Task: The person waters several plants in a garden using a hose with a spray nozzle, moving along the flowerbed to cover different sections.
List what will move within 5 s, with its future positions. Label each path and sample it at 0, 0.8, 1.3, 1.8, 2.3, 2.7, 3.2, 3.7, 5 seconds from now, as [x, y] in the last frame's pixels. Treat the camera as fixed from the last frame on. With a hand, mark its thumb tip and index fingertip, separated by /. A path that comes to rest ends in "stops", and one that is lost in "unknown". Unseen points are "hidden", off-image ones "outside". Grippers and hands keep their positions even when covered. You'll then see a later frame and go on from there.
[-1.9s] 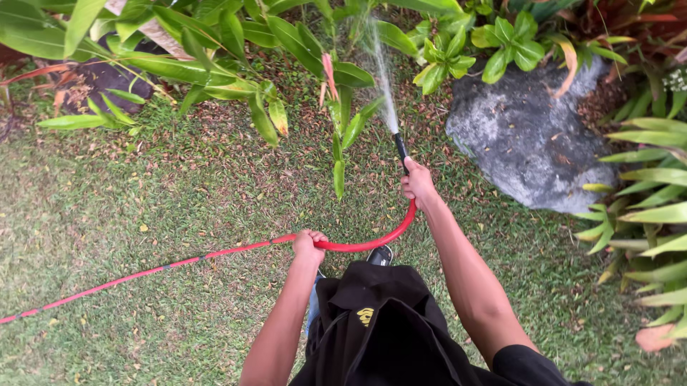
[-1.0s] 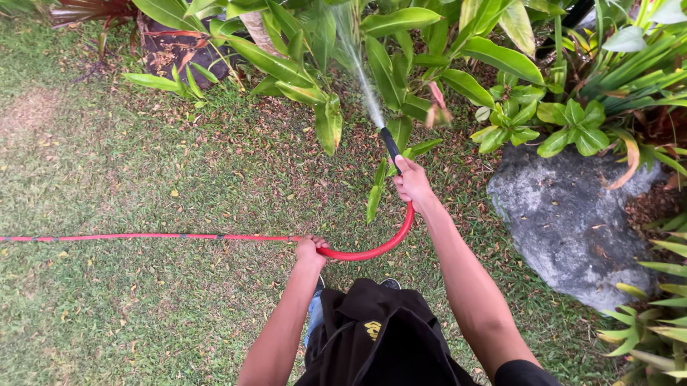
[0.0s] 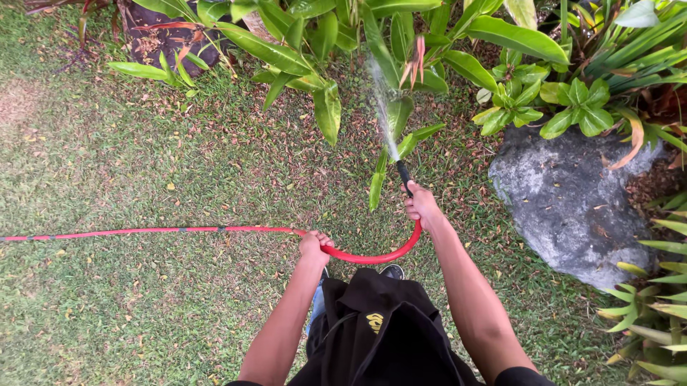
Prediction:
red garden hose with black spray nozzle: [386, 257] [392, 268] [389, 271] [380, 304] outside outside outside outside outside
left hand: [317, 229]/[316, 234] [324, 242]/[323, 248] [317, 254]/[318, 257] [307, 278]/[307, 283] outside outside outside outside [633, 342]/[638, 348]
right hand: [412, 184]/[403, 190] [399, 191]/[393, 201] [395, 197]/[388, 207] [403, 229]/[393, 236] [302, 310]/[298, 317] [289, 354]/[287, 363] [440, 369]/[427, 370] outside outside

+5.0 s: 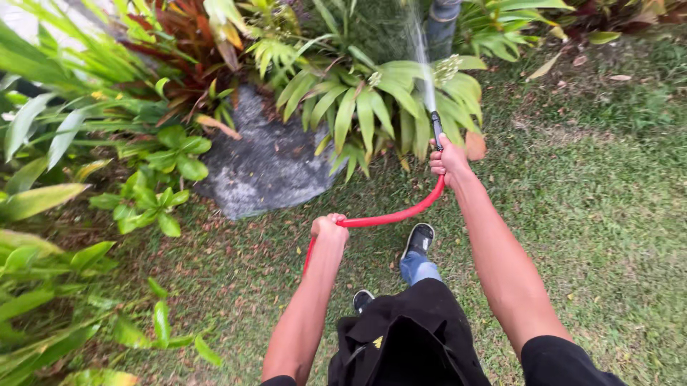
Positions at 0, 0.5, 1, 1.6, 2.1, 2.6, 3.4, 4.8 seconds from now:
red garden hose with black spray nozzle: [397, 217] [456, 141] [392, 142] [291, 158] [268, 164] [270, 173] [280, 189] [284, 196]
left hand: [325, 216]/[325, 219] [377, 138]/[378, 137] [321, 162]/[322, 160] [242, 191]/[239, 189] [231, 199]/[228, 198] [229, 210]/[227, 208] [226, 224]/[227, 223] [230, 231]/[231, 230]
right hand: [443, 135]/[432, 143] [494, 62]/[483, 75] [414, 59]/[407, 70] [281, 68]/[280, 77] [246, 71]/[248, 81] [237, 93]/[239, 104] [254, 125]/[258, 137] [266, 127]/[268, 139]

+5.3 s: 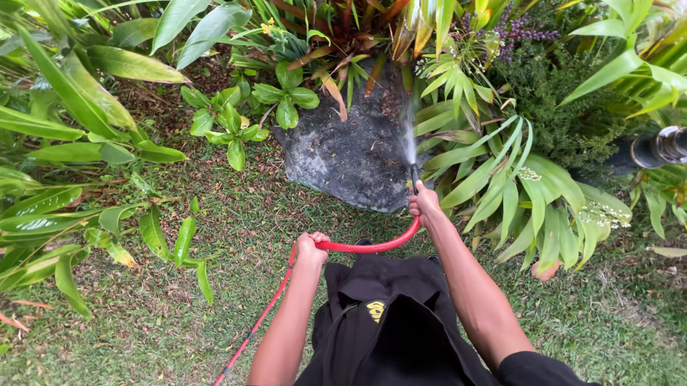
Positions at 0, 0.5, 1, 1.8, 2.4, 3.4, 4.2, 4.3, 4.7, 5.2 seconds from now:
red garden hose with black spray nozzle: [378, 248] [373, 244] [374, 259] [369, 265] [379, 269] [465, 280] [477, 291] [479, 290] [477, 305] [448, 323]
left hand: [306, 230]/[310, 235] [302, 234]/[307, 239] [301, 238]/[306, 243] [296, 247]/[301, 251] [302, 251]/[308, 256] [384, 239]/[388, 244] [403, 253]/[412, 258] [403, 255]/[410, 258] [408, 257]/[410, 260] [392, 258]/[395, 265]
right hand: [419, 180]/[410, 189] [413, 168]/[406, 176] [412, 198]/[404, 207] [410, 204]/[401, 211] [414, 206]/[406, 213] [541, 219]/[525, 218] [560, 235]/[544, 233] [567, 241]/[548, 238] [572, 263]/[555, 259] [536, 287]/[520, 285]

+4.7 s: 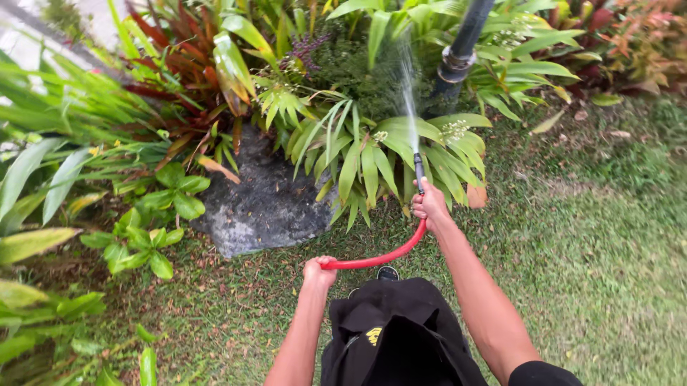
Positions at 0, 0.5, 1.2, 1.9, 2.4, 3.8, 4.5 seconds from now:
red garden hose with black spray nozzle: [386, 257] [375, 288] [363, 310] [375, 292] [399, 262] [432, 251] [439, 290]
left hand: [318, 255]/[317, 257] [309, 265]/[310, 269] [297, 284]/[300, 288] [308, 276]/[309, 278] [327, 265]/[330, 265] [353, 268]/[361, 266] [363, 290]/[368, 291]
right hand: [424, 179]/[415, 184] [413, 214]/[404, 220] [390, 235]/[382, 242] [412, 215]/[404, 219] [416, 176]/[410, 180] [451, 165]/[442, 171] [447, 209]/[440, 217]

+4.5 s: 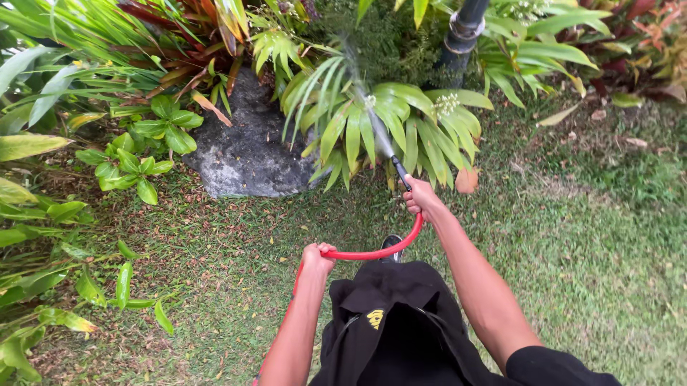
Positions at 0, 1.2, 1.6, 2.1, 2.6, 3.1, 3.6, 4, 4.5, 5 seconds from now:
red garden hose with black spray nozzle: [384, 253] [435, 305] [502, 294] [550, 257] [591, 185] [655, 137] outside outside outside outside
left hand: [316, 241]/[318, 243] [364, 272]/[365, 275] [424, 263]/[426, 264] [462, 227]/[465, 227] [500, 157]/[507, 155] [578, 92]/[584, 91] [668, 60]/[674, 57] [636, 75]/[641, 73] [584, 105]/[600, 104] [587, 122]/[602, 118]
right hand: [408, 176]/[401, 184] [496, 241]/[483, 242] [564, 224]/[549, 226] [616, 191]/[598, 195] [664, 119]/[645, 125] outside outside outside outside outside

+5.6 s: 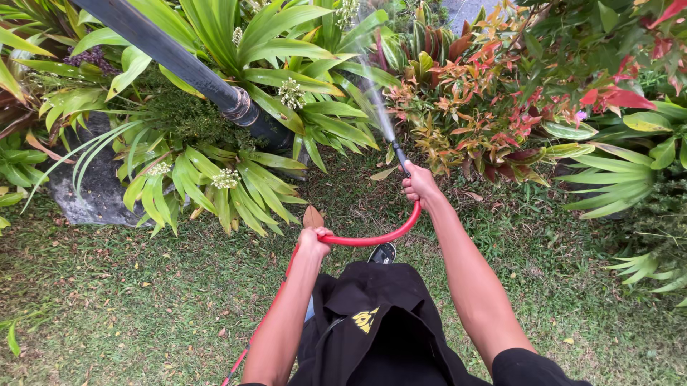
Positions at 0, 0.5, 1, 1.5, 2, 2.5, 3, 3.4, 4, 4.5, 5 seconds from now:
red garden hose with black spray nozzle: [382, 239] [378, 240] [379, 239] [379, 240] [383, 238] [387, 245] [386, 252] [378, 248] [374, 237] [378, 245] [369, 255]
left hand: [312, 226]/[315, 226] [305, 228]/[309, 230] [311, 230]/[312, 230] [309, 230]/[311, 231] [310, 229]/[315, 230] [314, 231]/[319, 229] [312, 235]/[316, 235] [306, 238]/[311, 240] [307, 236]/[309, 235] [309, 241]/[311, 243] [297, 248]/[299, 253]
right hand: [409, 163]/[400, 170] [415, 165]/[406, 171] [400, 156]/[392, 164] [404, 161]/[397, 170] [426, 164]/[419, 170] [417, 173]/[409, 182] [414, 184]/[407, 195] [386, 165]/[380, 173] [364, 148]/[361, 154] [386, 167]/[381, 176] [376, 185]/[372, 196]

